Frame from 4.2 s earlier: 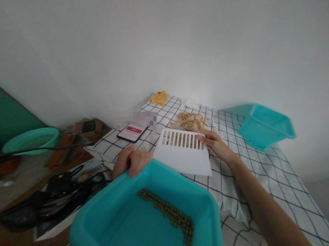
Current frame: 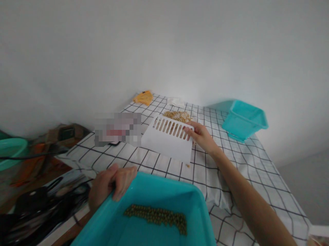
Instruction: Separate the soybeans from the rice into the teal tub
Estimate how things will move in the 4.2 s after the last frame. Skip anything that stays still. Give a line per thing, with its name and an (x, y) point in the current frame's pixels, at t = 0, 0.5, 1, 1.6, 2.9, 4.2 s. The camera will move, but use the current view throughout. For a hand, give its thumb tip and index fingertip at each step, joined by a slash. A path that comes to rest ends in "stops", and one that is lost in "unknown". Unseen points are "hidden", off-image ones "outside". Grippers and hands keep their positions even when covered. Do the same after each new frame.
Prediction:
teal plastic tub with soybeans: hidden hidden (152, 215) (151, 215) hidden (157, 205)
white slotted plastic scraper: (169, 137) (173, 131) (168, 153) (180, 127) (204, 124) (203, 123)
right hand: (183, 128)/(183, 132) (190, 126)/(194, 129) (184, 150)/(189, 145) (200, 121)/(199, 125) (218, 116)/(211, 118) (221, 116)/(214, 117)

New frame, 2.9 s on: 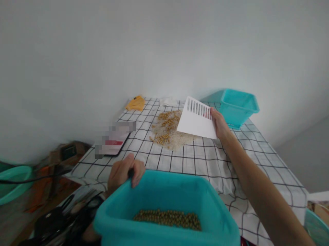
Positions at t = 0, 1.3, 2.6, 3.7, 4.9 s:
teal plastic tub with soybeans: hidden (164, 202) (163, 211) (163, 204) (160, 201)
white slotted plastic scraper: (198, 119) (197, 117) (207, 113) (204, 119) (202, 120)
right hand: (209, 109)/(204, 112) (213, 108)/(207, 110) (214, 108)/(214, 109) (210, 115)/(213, 114) (209, 115)/(211, 114)

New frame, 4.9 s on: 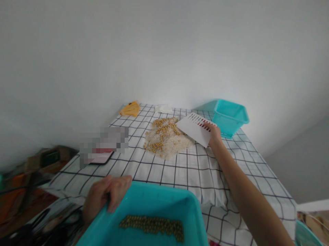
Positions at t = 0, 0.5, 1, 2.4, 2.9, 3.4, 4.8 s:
teal plastic tub with soybeans: (148, 217) (147, 208) (145, 210) (145, 214) (145, 212) (147, 209) (147, 209)
left hand: (112, 175)/(107, 213) (114, 160)/(105, 196) (112, 165)/(111, 199) (118, 164)/(113, 200) (118, 164)/(113, 202) (118, 164)/(113, 202) (117, 166)/(116, 205)

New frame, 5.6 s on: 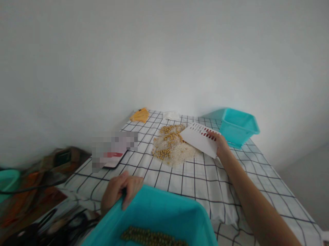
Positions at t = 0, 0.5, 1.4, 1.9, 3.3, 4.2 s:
teal plastic tub with soybeans: (154, 220) (154, 220) (154, 219) (154, 220) (153, 222) (140, 225)
left hand: (128, 171)/(126, 209) (128, 171)/(123, 211) (127, 171)/(121, 209) (128, 171)/(122, 210) (127, 172)/(123, 209) (120, 167)/(113, 206)

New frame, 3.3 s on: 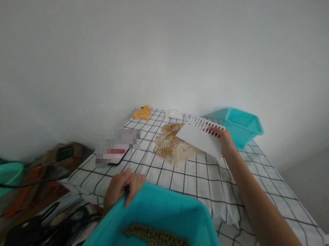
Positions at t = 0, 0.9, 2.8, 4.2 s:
teal plastic tub with soybeans: (156, 219) (143, 222) (140, 221) (140, 223)
white slotted plastic scraper: (202, 135) (201, 135) (187, 146) (182, 154)
left hand: (131, 169)/(126, 205) (124, 164)/(117, 202) (124, 169)/(111, 204) (123, 166)/(112, 203)
right hand: (210, 129)/(210, 127) (208, 127)/(207, 126) (192, 137)/(192, 138) (187, 143)/(185, 144)

